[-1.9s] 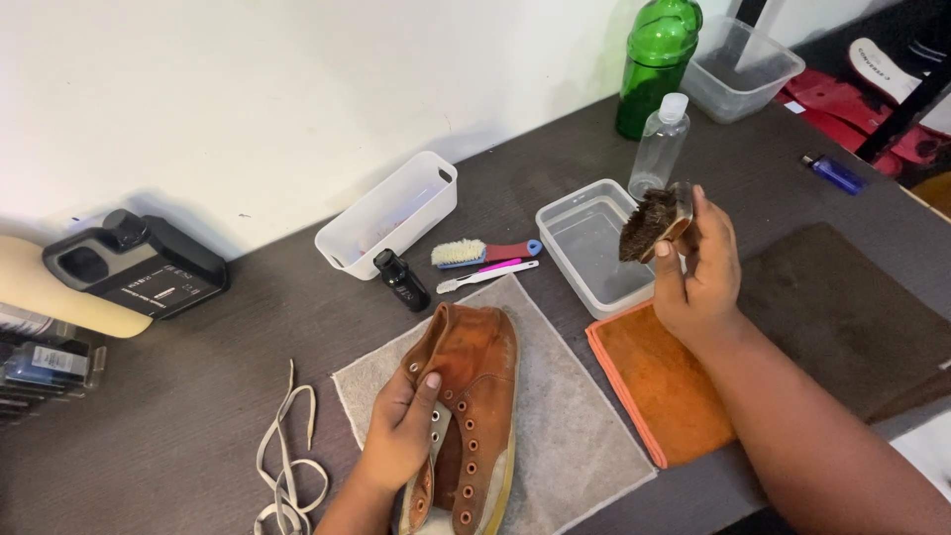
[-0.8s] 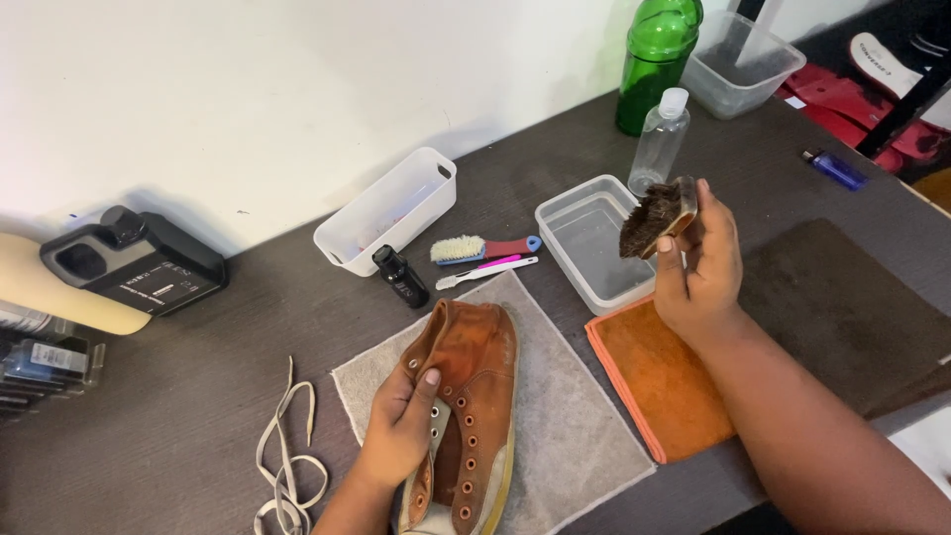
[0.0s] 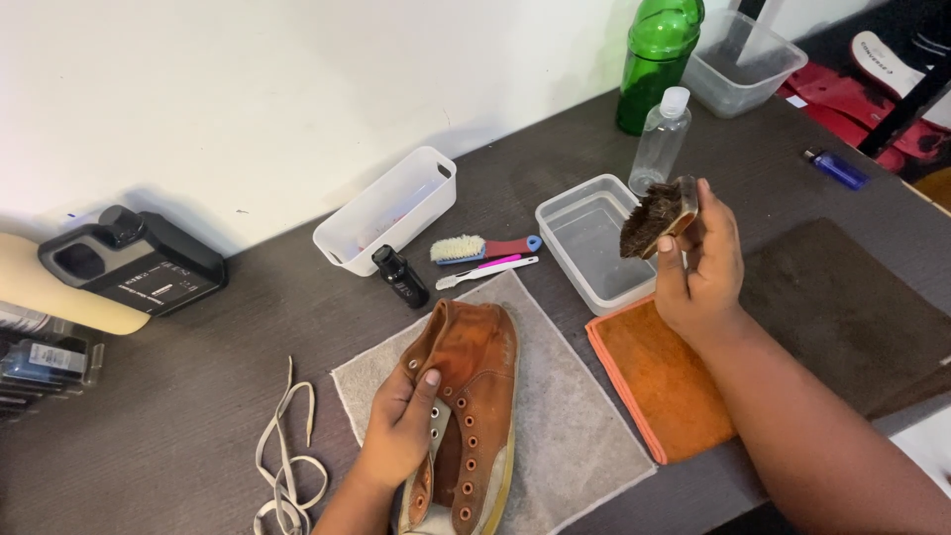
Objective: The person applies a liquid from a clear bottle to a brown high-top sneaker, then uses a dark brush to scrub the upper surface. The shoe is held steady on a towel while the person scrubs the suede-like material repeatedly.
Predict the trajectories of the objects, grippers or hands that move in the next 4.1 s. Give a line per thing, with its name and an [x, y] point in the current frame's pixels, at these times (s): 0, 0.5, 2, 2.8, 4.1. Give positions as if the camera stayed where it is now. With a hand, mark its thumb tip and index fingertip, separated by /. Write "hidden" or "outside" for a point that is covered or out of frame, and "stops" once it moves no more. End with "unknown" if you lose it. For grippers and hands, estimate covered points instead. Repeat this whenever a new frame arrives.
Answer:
brown high-top sneaker: [462, 416] [462, 416] [462, 418] [452, 434] [445, 433]
dark-bristled wooden brush: [660, 217] [661, 217] [659, 220] [509, 391] [474, 416]
right hand: [667, 243]/[705, 189] [667, 244]/[705, 189] [663, 243]/[703, 188] [534, 394]/[510, 368] [469, 466]/[464, 396]

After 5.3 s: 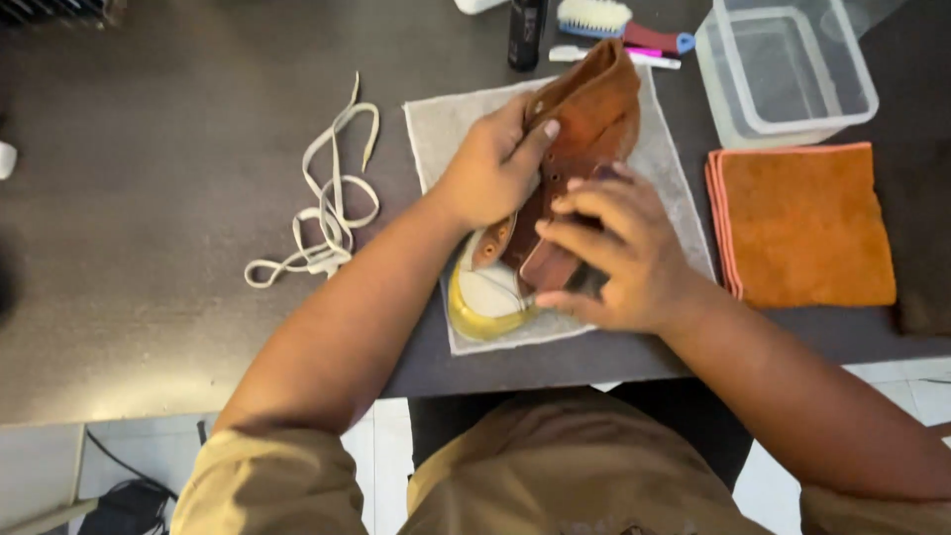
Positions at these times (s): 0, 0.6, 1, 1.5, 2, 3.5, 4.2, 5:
dark-bristled wooden brush: [568, 245] [597, 230] [569, 242] [617, 173] [567, 252] [594, 207] [588, 249] [642, 167]
right hand: [542, 293]/[548, 214] [552, 274]/[564, 205] [548, 287]/[554, 222] [579, 228]/[599, 170] [538, 290]/[548, 229] [551, 246]/[569, 188] [560, 277]/[556, 240] [597, 206]/[603, 156]

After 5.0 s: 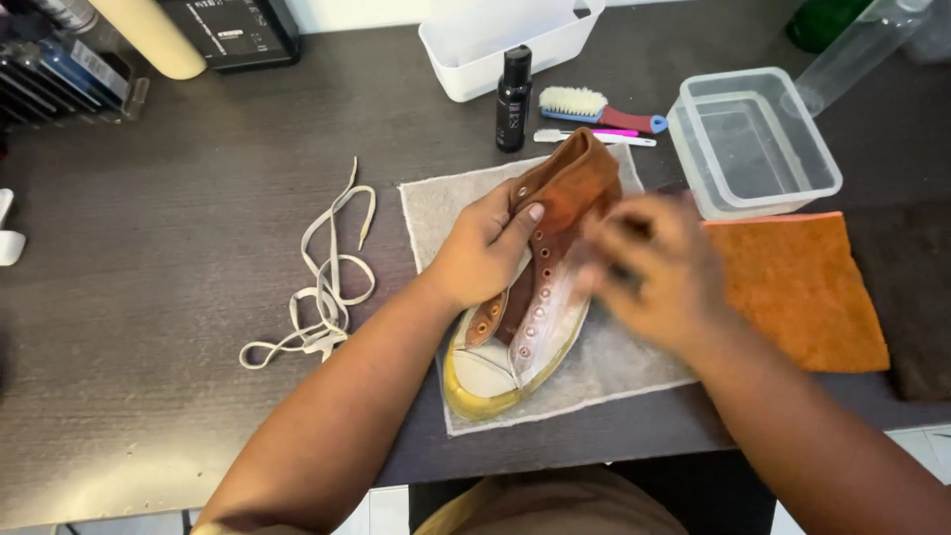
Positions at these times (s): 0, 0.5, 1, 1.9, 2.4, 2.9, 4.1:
dark-bristled wooden brush: [621, 253] [559, 308] [551, 302] [600, 233] [550, 320] [603, 240] [597, 233]
left hand: [534, 199]/[551, 177] [536, 197]/[551, 182] [534, 199]/[551, 183] [532, 197]/[550, 180] [534, 196]/[552, 181] [535, 204]/[547, 178] [567, 205]/[553, 186]
right hand: [580, 288]/[583, 243] [537, 346]/[528, 296] [534, 326]/[531, 292] [560, 273]/[569, 226] [533, 369]/[537, 307] [570, 289]/[581, 231] [567, 281]/[594, 217]

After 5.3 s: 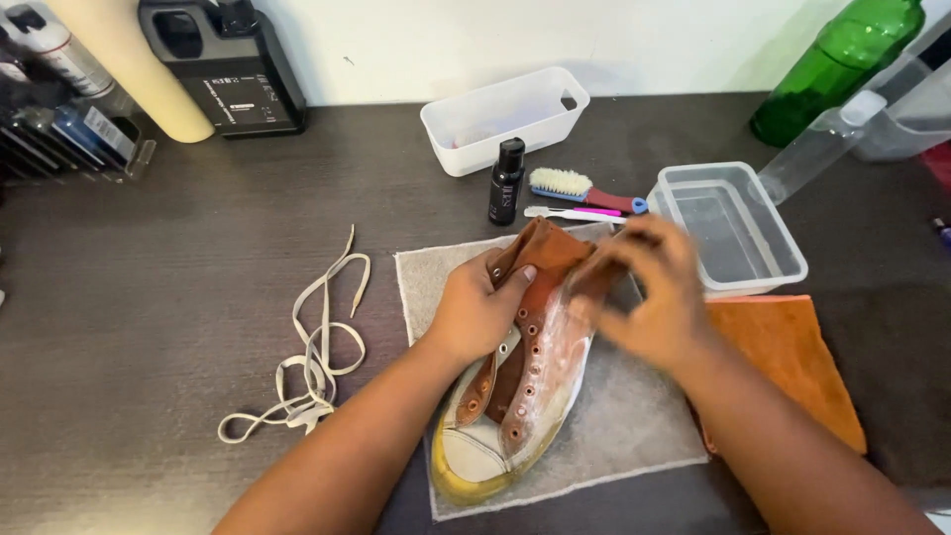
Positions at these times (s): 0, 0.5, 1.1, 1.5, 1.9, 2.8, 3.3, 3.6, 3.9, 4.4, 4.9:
dark-bristled wooden brush: [602, 270] [572, 307] [607, 268] [598, 282] [579, 326] [584, 331] [590, 311] stops
right hand: [573, 315]/[604, 251] [548, 348]/[573, 280] [585, 298]/[623, 237] [569, 320]/[589, 260] [554, 369]/[567, 303] [563, 382]/[565, 310] [568, 361]/[581, 286] [571, 356]/[587, 282] [575, 357]/[590, 278] stops

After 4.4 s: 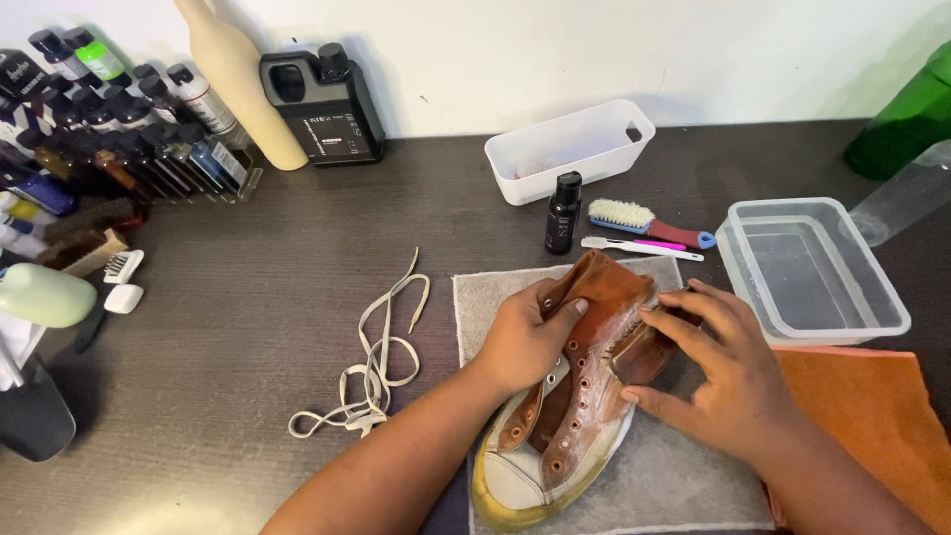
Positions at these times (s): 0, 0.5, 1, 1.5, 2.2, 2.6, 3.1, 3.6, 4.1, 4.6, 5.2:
dark-bristled wooden brush: [648, 348] [647, 350] [648, 346] [646, 347] [644, 348] [643, 347] [630, 364] [621, 388] [629, 377] [666, 324] [611, 416]
right hand: [629, 397]/[647, 315] [632, 396]/[646, 314] [633, 395]/[646, 314] [635, 395]/[648, 313] [631, 394]/[647, 314] [629, 395]/[647, 313] [614, 414]/[629, 335] [605, 435]/[615, 353] [610, 420]/[617, 340] [628, 371]/[655, 301] [599, 470]/[599, 385]

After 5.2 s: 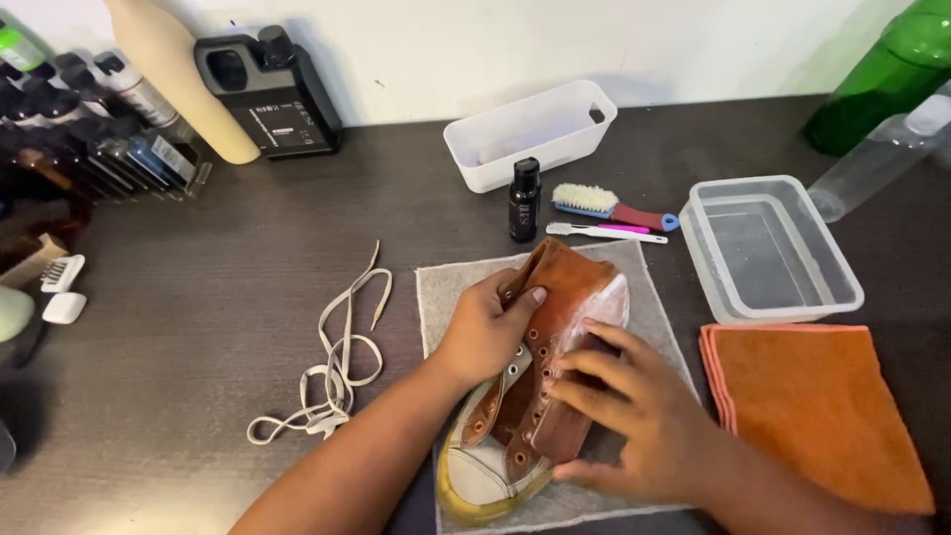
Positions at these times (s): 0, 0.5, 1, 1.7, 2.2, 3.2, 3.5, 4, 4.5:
dark-bristled wooden brush: [571, 409] [589, 351] [602, 320] [589, 353] [610, 327] [544, 432] [576, 385] [532, 444] [567, 404]
right hand: [559, 464]/[558, 378] [567, 405]/[576, 332] [571, 372]/[593, 308] [570, 398]/[573, 333] [570, 371]/[587, 323] [534, 485]/[531, 400] [547, 423]/[561, 359] [522, 492]/[516, 412] [550, 444]/[556, 381]

